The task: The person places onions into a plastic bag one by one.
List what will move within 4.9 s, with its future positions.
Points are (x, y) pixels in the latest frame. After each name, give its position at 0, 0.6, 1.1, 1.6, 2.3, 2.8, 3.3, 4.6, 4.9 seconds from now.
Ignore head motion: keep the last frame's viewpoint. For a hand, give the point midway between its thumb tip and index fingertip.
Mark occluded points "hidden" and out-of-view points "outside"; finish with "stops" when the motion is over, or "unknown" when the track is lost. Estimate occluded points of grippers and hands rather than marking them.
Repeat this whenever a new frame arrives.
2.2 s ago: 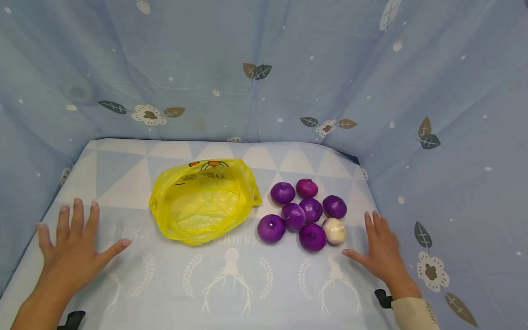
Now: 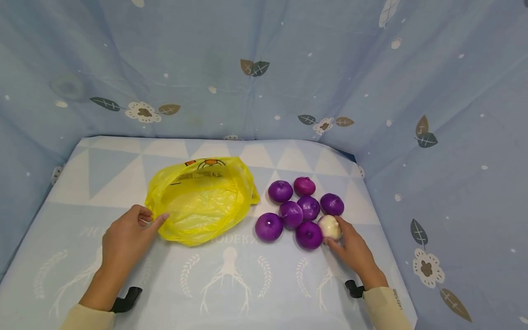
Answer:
white onion: (329, 227) (329, 227) (332, 226) (325, 217) (292, 209) (253, 202) (211, 191) (172, 187) (170, 186)
right hand: (329, 229) (329, 229) (332, 227) (324, 219) (291, 212) (253, 203) (212, 193) (169, 186) (169, 187)

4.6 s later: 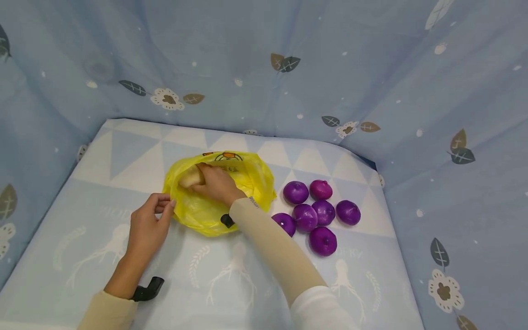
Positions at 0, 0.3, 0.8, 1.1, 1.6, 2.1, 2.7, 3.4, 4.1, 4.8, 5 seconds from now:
right hand: (188, 177) (187, 177) (186, 176) (186, 173) (190, 175) (196, 176) (208, 195) (261, 221) (307, 235) (324, 242) (323, 243)

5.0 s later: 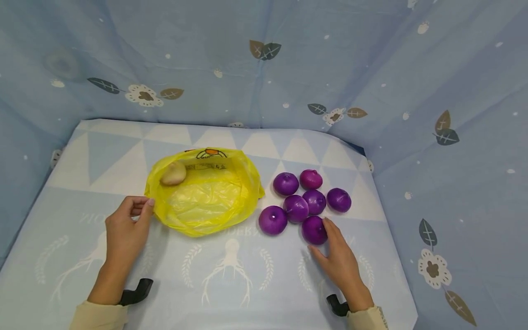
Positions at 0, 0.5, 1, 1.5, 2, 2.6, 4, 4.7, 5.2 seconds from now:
dark purple onion: (314, 230) (315, 231) (315, 233) (314, 235) (314, 236) (305, 226) (215, 206) (200, 187) (198, 177)
right hand: (315, 234) (317, 233) (317, 234) (316, 235) (315, 235) (305, 227) (220, 207) (201, 187) (197, 177)

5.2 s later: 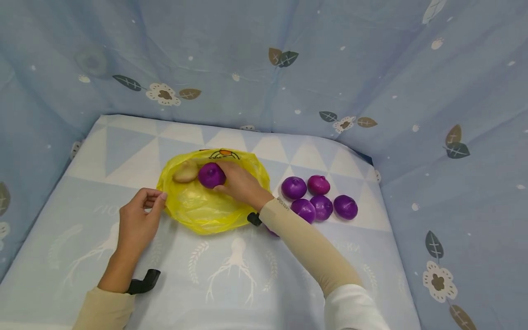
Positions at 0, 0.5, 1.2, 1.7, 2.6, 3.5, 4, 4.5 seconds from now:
dark purple onion: (212, 175) (210, 167) stops
right hand: (209, 176) (211, 169) (210, 166) (209, 167) (211, 173) (226, 198) (249, 212) (280, 214)

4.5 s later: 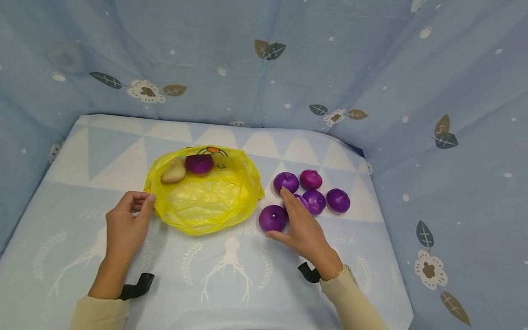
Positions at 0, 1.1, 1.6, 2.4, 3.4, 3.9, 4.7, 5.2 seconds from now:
purple onion: (300, 203) (294, 208) (294, 207) (297, 205) (275, 194) (239, 189) (223, 176) (225, 167)
right hand: (272, 212) (295, 211) (295, 210) (299, 208) (276, 198) (240, 192) (224, 177) (225, 168)

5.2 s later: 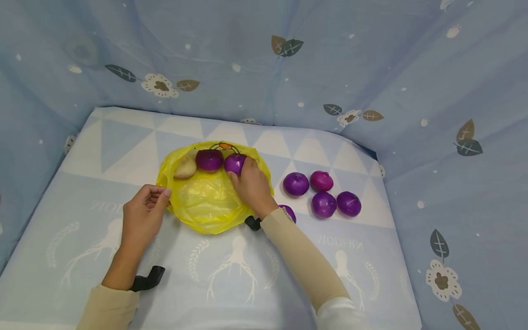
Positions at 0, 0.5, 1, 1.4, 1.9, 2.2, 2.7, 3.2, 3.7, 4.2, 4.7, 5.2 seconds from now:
right hand: (235, 166) (234, 161) (233, 160) (232, 162) (233, 164) (234, 165) (235, 170) (241, 196) (264, 219) (276, 220) (280, 218) (281, 219)

